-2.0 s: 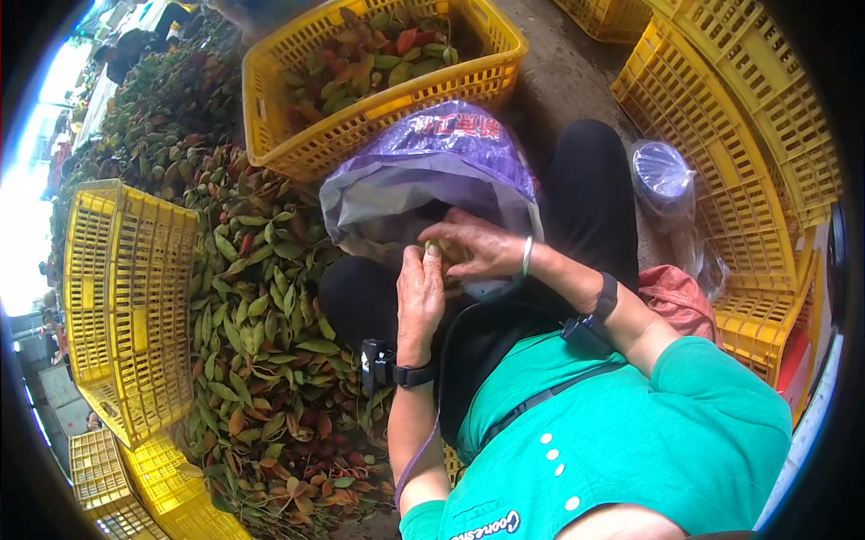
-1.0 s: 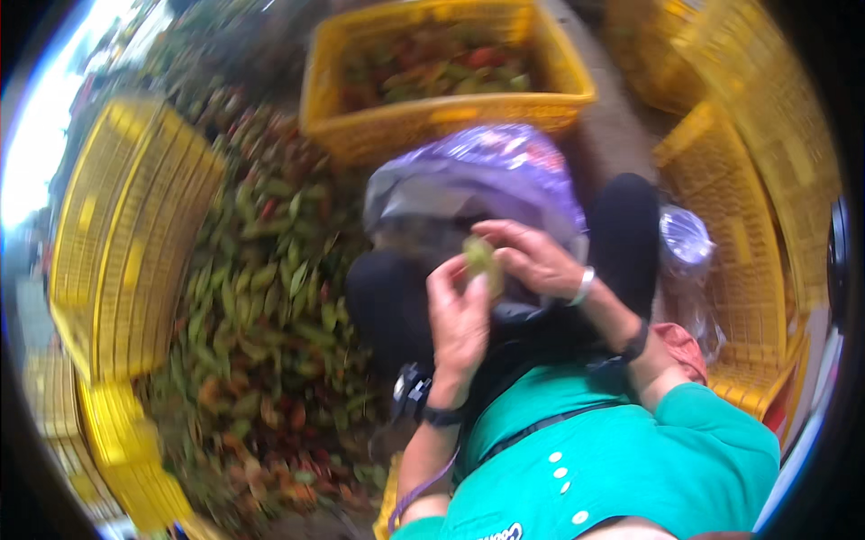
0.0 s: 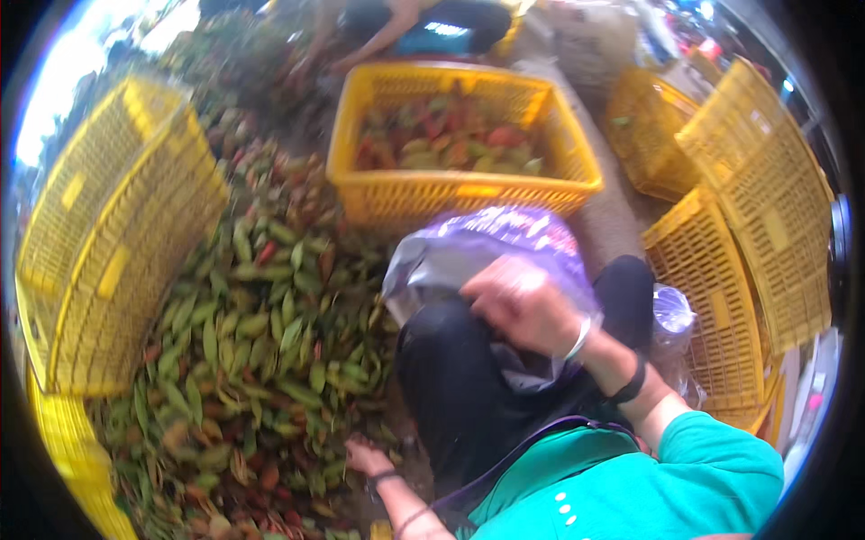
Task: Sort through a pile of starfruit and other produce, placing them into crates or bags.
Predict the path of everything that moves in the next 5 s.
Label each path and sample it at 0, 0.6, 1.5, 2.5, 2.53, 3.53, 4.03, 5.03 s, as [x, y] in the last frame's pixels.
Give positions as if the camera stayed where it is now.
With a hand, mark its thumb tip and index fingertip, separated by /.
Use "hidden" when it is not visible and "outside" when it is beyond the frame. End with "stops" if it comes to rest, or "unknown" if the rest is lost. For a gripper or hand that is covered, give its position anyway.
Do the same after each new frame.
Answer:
yellow-brown pod with stem: hidden [494, 372] [499, 360] [508, 348] [506, 355] hidden hidden hidden
green pod: hidden hidden hidden hidden hidden hidden [359, 428] [400, 397]
left hand: [349, 434]/[356, 434] [491, 375]/[483, 375] [507, 367]/[489, 367] [507, 367]/[504, 351] [517, 374]/[513, 355] [388, 441]/[370, 446] [357, 437]/[360, 423] [394, 405]/[402, 379]
right hand: [485, 309]/[476, 297] [493, 399]/[486, 362] [500, 374]/[493, 359] [522, 375]/[517, 342] [523, 368]/[521, 343] [461, 311]/[444, 302] [417, 390]/[400, 382] [446, 402]/[441, 380]

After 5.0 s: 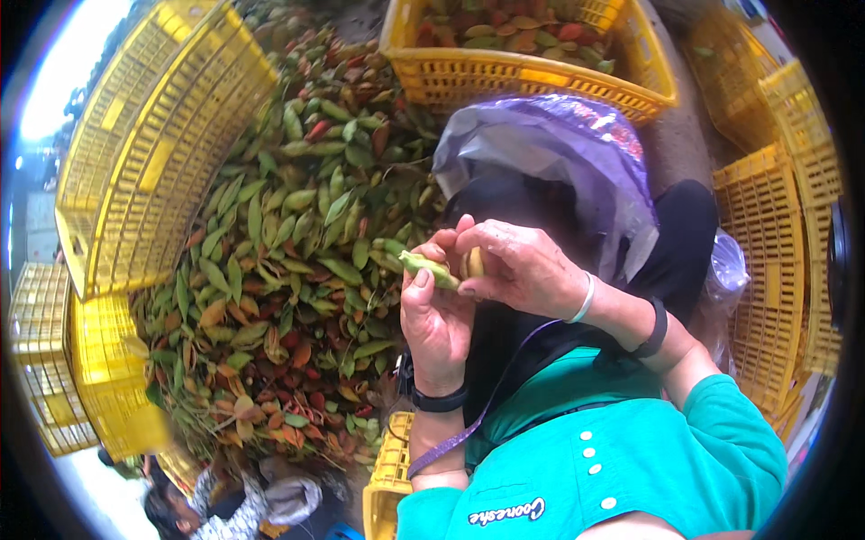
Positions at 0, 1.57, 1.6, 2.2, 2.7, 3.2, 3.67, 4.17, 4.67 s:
green pod: [428, 269] [549, 258] [553, 254] [644, 46] hidden hidden hidden hidden hidden
olive-green pod: hidden hidden hidden [549, 243] [565, 263] [573, 259] [561, 236] [540, 229] [549, 252]
left hand: [420, 275]/[434, 248] [543, 245]/[544, 254] [543, 241]/[545, 249] [537, 238]/[555, 228] [553, 253]/[564, 247] [577, 252]/[570, 244] [556, 235]/[558, 245] [530, 227]/[537, 239] [557, 254]/[541, 257]
right hand: [478, 283]/[475, 257] [567, 225]/[567, 208] [564, 225]/[570, 199] [652, 63]/[665, 49] [570, 233]/[561, 248] [566, 220]/[562, 235] [569, 225]/[565, 233] [554, 243]/[557, 238] [546, 258]/[548, 250]

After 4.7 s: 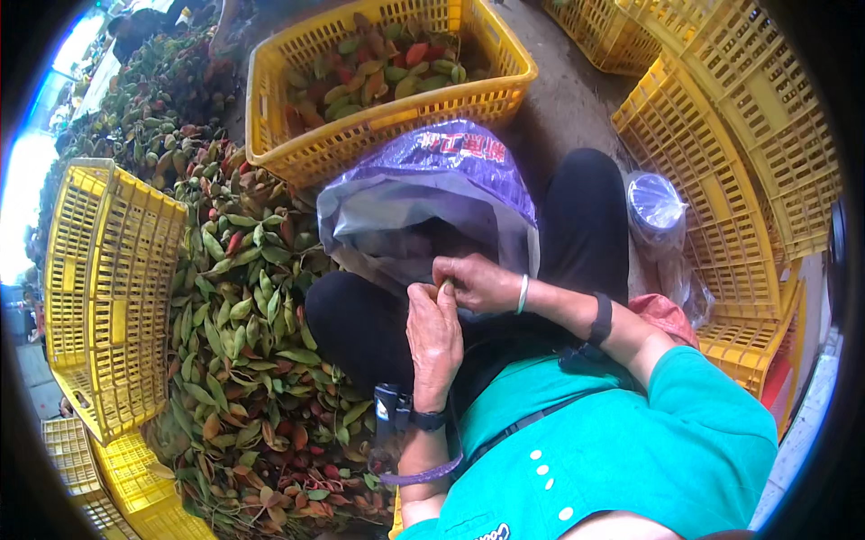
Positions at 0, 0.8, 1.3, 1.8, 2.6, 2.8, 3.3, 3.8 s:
small yellow-green pod: hidden hidden [374, 443] [377, 425] [391, 350] [400, 304] [412, 299] hidden
small red pod: hidden hidden [401, 421] [408, 416] [370, 306] [412, 278] hidden hidden
left hand: [446, 289]/[437, 295] [306, 404]/[303, 398] [369, 445]/[380, 452] [395, 420]/[392, 427] [383, 331]/[358, 329] [435, 296]/[411, 283] [430, 277]/[430, 294] [425, 267]/[429, 284]
right hand: [445, 293]/[445, 284] [408, 105]/[394, 93] [431, 205]/[420, 197] [404, 231]/[390, 224] [377, 328]/[355, 306] [414, 289]/[404, 282] [444, 300]/[423, 285] [427, 275]/[427, 265]

